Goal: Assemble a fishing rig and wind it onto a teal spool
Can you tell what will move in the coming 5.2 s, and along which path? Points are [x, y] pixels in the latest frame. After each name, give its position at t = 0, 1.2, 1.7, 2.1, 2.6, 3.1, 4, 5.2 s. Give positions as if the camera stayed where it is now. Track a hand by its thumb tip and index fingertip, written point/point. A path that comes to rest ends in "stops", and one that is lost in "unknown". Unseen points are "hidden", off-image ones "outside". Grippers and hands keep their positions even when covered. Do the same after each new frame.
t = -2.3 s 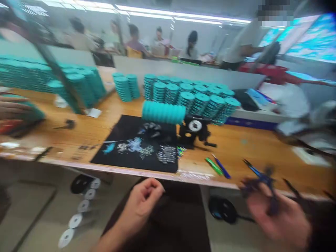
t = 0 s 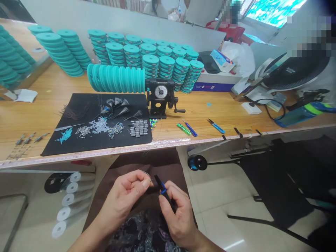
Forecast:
dark blue-handled pliers: [164, 190] [169, 185] [166, 184] [166, 192] [176, 184] [164, 182] [170, 186] [165, 189]
thin fishing line rig: [153, 185] [150, 178] [153, 178] [155, 187] [150, 169] [151, 171] [159, 179] [159, 180]
left hand: [152, 179]/[151, 187] [148, 171]/[146, 182] [153, 177]/[149, 190] [155, 184]/[153, 193] [147, 174]/[147, 174] [147, 178]/[148, 175] [160, 185]/[162, 196] [159, 177]/[151, 189]
right hand: [162, 194]/[171, 208] [168, 190]/[167, 192] [166, 190]/[163, 190] [165, 197]/[162, 203] [174, 188]/[170, 189] [163, 189]/[162, 194] [168, 191]/[163, 199] [164, 196]/[163, 207]

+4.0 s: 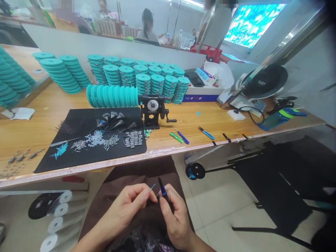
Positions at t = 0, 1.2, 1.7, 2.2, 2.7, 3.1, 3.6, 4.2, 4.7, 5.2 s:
dark blue-handled pliers: [164, 193] [160, 198] [163, 193] [169, 197] [161, 196] [162, 197] [167, 195] [165, 194] [160, 200] [165, 199]
thin fishing line rig: [153, 187] [152, 187] [155, 187] [145, 178] [147, 183] [149, 185] [147, 185] [149, 188] [151, 191] [154, 191]
left hand: [153, 191]/[156, 204] [152, 185]/[145, 197] [154, 186]/[153, 196] [143, 181]/[143, 186] [144, 188]/[144, 190] [145, 190]/[146, 192] [145, 189]/[145, 193] [147, 192]/[147, 196] [150, 193]/[149, 202] [153, 192]/[153, 201]
right hand: [162, 199]/[158, 207] [158, 204]/[158, 215] [161, 201]/[157, 207] [169, 203]/[167, 210] [162, 202]/[161, 208] [163, 204]/[163, 209] [166, 201]/[163, 206] [165, 201]/[162, 205] [161, 207]/[161, 216] [163, 205]/[160, 212]

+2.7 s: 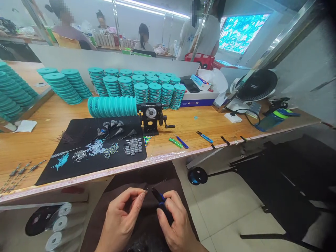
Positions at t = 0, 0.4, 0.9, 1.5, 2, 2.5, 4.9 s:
dark blue-handled pliers: [162, 203] [163, 203] [167, 201] [165, 201] [161, 207] [165, 206] [194, 132]
thin fishing line rig: [148, 190] [149, 192] [148, 192] [150, 195] [152, 198] [155, 198] hidden
left hand: [145, 196]/[145, 197] [146, 198]/[147, 200] [145, 197]/[146, 200] [147, 199]/[148, 204] [151, 200]/[150, 209] [154, 199]/[154, 208] unknown
right hand: [163, 210]/[163, 215] [164, 211]/[164, 217] [167, 208]/[164, 213] [166, 208]/[163, 212] [163, 215]/[162, 224] [164, 212]/[162, 219] [195, 137]/[196, 138]

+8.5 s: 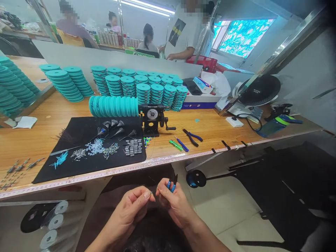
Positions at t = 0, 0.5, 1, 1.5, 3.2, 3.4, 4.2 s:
light blue thread snips: [172, 186] [167, 182] [157, 196] hidden [214, 137] stops
thin fishing line rig: [154, 195] [151, 187] [153, 189] [155, 191] [165, 187] [160, 192] [161, 189]
left hand: [151, 191]/[153, 202] [147, 189]/[152, 193] [150, 192]/[153, 196] [152, 193]/[154, 196] unknown
right hand: [159, 182]/[161, 196] [162, 182]/[159, 186] [160, 195]/[161, 211] [173, 178]/[174, 193] [167, 178]/[169, 187] [163, 183]/[167, 193] [172, 171]/[170, 175]

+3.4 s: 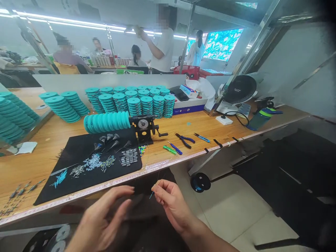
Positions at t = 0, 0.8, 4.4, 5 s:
thin fishing line rig: [152, 195] [153, 192] [155, 184] [153, 184]
left hand: [135, 203]/[137, 192] [152, 196]/[154, 205] [83, 142]/[78, 149] [99, 147]/[96, 148]
right hand: [153, 186]/[158, 195] [162, 173]/[161, 178] [155, 182]/[158, 189] [152, 183]/[156, 189]

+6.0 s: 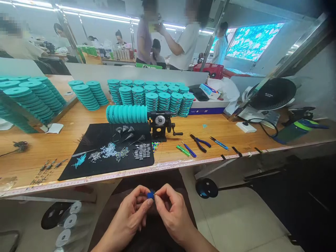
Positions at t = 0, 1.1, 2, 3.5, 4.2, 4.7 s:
blue-tabbed bundle of line stoppers: [150, 196] [141, 194] [144, 195] [142, 197] [145, 200] [141, 196]
left hand: [153, 198]/[152, 200] [149, 195]/[147, 203] [149, 196]/[149, 202] [154, 196]/[151, 202] [155, 200]/[151, 207] [153, 194]/[149, 203]
right hand: [155, 198]/[155, 205] [154, 197]/[153, 201] [156, 196]/[152, 200] [153, 201]/[153, 204] [158, 193]/[158, 200] [155, 201]/[153, 196]

